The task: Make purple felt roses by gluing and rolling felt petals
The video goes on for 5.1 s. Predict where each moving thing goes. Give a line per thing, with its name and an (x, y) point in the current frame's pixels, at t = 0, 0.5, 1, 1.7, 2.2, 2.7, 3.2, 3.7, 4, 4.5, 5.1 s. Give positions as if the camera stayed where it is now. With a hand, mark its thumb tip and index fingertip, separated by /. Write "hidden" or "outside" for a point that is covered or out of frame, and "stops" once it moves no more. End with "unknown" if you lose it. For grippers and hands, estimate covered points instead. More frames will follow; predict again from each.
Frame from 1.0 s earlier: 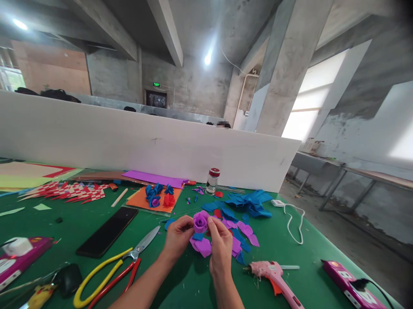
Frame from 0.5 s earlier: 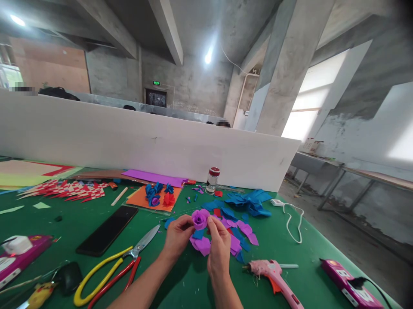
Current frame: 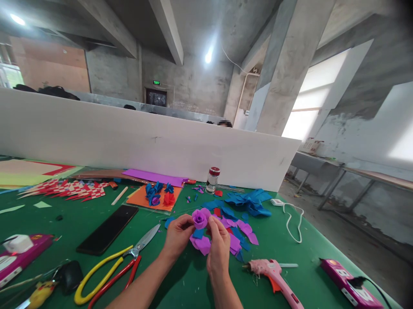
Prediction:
purple felt rose: (199, 220) (172, 203) (194, 213) (214, 235) stops
purple felt petal: (205, 212) (202, 225) (207, 248) (208, 268) stops
pink hot glue gun: (273, 274) (273, 274) (273, 274) (279, 275) (257, 268) (239, 264) (236, 264) stops
left hand: (199, 226)/(199, 227) (194, 217)/(193, 214) (211, 242)/(205, 241) (208, 263)/(205, 261) stops
right hand: (211, 217)/(204, 220) (211, 222)/(206, 228) (215, 241)/(209, 249) (289, 291)/(293, 297) (260, 284)/(262, 285) (241, 279)/(240, 278) (239, 279)/(235, 271) (239, 279)/(234, 262) (240, 278)/(234, 264) (242, 278)/(236, 266) (240, 278)/(236, 268)

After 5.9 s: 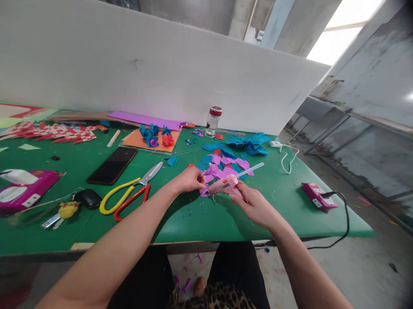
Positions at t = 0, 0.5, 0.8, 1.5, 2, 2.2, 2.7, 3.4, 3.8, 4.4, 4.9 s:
purple felt rose: (212, 169) (212, 169) (212, 169) (210, 167) (202, 156) (200, 154) (194, 148) (188, 145) (189, 137) (207, 152) (203, 154)
purple felt petal: (205, 191) (205, 192) (205, 192) (206, 190) (210, 181) (210, 178) (207, 174) (195, 170) (212, 151) (217, 149) (217, 148)
pink hot glue gun: (229, 185) (233, 183) (231, 184) (251, 183) (256, 186) (255, 186) (261, 189) stops
left hand: (205, 188)/(202, 188) (204, 188)/(201, 187) (205, 188)/(202, 188) (207, 187)/(203, 186) (211, 178)/(204, 177) (211, 176)/(203, 175) (206, 170)/(199, 169) (198, 166)/(193, 167) (194, 149)/(194, 153) (207, 161)/(199, 164) (207, 162)/(197, 163)
right hand: (232, 195)/(228, 187) (235, 193)/(232, 187) (234, 194)/(230, 189) (254, 189)/(251, 195) (260, 189)/(253, 190) (258, 188)/(255, 194) (241, 181)/(239, 173) (198, 166)/(197, 169) (217, 150)/(214, 159) (221, 148)/(216, 156) (223, 148)/(216, 156)

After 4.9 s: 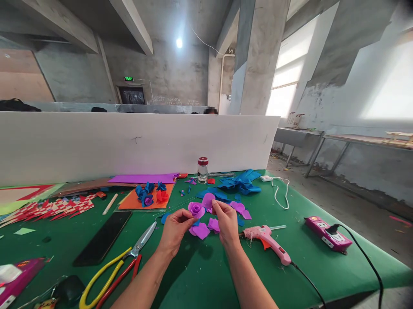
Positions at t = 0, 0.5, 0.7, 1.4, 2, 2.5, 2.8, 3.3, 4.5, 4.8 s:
purple felt rose: (196, 210) (191, 203) (184, 202) (187, 202) (186, 203) (193, 204) (197, 205) stops
left hand: (200, 219)/(192, 220) (195, 214)/(194, 215) (192, 210)/(192, 213) (193, 211)/(192, 214) (197, 213)/(196, 213) (201, 216)/(200, 217) (200, 216)/(201, 217) (200, 218)/(202, 221) (199, 216)/(202, 215) (198, 216)/(201, 216)
right hand: (213, 200)/(209, 209) (213, 201)/(210, 210) (213, 201)/(210, 210) (213, 201)/(209, 206) (214, 200)/(207, 208) (211, 202)/(205, 215) (209, 202)/(204, 216) (207, 203)/(201, 212) stops

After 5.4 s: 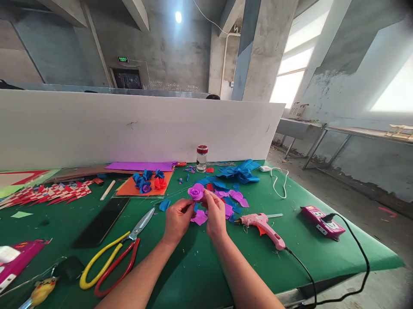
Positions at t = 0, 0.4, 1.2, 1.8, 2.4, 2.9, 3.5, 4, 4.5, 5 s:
purple felt rose: (196, 192) (196, 192) (190, 190) (189, 190) (187, 192) (188, 191) (187, 193) (186, 193) (189, 194) (184, 188)
left hand: (195, 204)/(199, 204) (194, 204)/(197, 205) (194, 203)/(197, 207) (181, 195)/(184, 195) (184, 198)/(186, 195) (187, 199)/(188, 193) (188, 200)/(188, 195) (188, 200)/(187, 194) (190, 204)/(190, 199) (192, 201)/(192, 199)
right hand: (206, 192)/(199, 194) (205, 195)/(198, 196) (191, 200)/(192, 202) (192, 202)/(192, 201) (191, 205)/(191, 197) (194, 203)/(192, 198) (194, 202)/(192, 199) (192, 203)/(191, 200) (194, 202)/(194, 200) (193, 200)/(193, 198)

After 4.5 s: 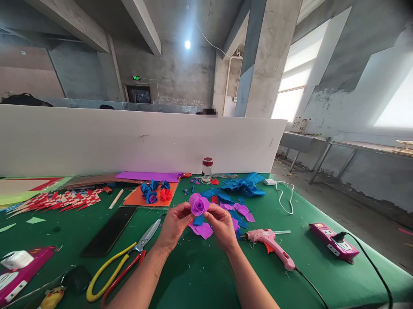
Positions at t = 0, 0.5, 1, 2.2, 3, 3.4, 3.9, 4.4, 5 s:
purple felt rose: (199, 204) (193, 198) (191, 199) (193, 204) (196, 209) (197, 209) (200, 206) (199, 207) (195, 211)
left hand: (200, 215)/(199, 210) (201, 212)/(200, 210) (201, 211)/(199, 211) (202, 212)/(201, 214) (195, 216)/(199, 216) (197, 215)/(200, 216) (199, 214)/(201, 211) (193, 208)/(191, 214) (188, 203)/(190, 209)
right hand: (203, 213)/(203, 211) (202, 211)/(202, 209) (204, 209)/(203, 204) (199, 213)/(197, 206) (193, 221)/(197, 209) (198, 216)/(199, 209) (201, 213)/(203, 208) (202, 213)/(203, 209) (200, 216)/(199, 211)

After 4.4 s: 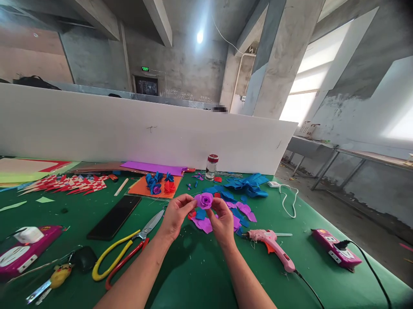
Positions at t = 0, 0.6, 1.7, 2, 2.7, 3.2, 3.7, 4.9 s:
purple felt rose: (204, 201) (200, 205) (198, 205) (199, 205) (209, 198) (204, 199) (196, 197) (199, 199)
pink hot glue gun: (270, 241) (270, 241) (270, 241) (270, 241) (270, 241) (270, 241) (270, 241) (252, 218)
left hand: (199, 201)/(196, 207) (194, 196)/(195, 202) (195, 195)/(195, 203) (197, 201)/(195, 199) (200, 201)/(198, 202) (211, 210)/(210, 212) (206, 205)/(204, 204) (208, 210)/(207, 209)
right hand: (206, 207)/(208, 204) (204, 210)/(204, 205) (202, 210)/(203, 206) (202, 210)/(203, 206) (207, 205)/(210, 203) (205, 209)/(206, 206) (221, 203)/(220, 199) (252, 234)/(249, 231)

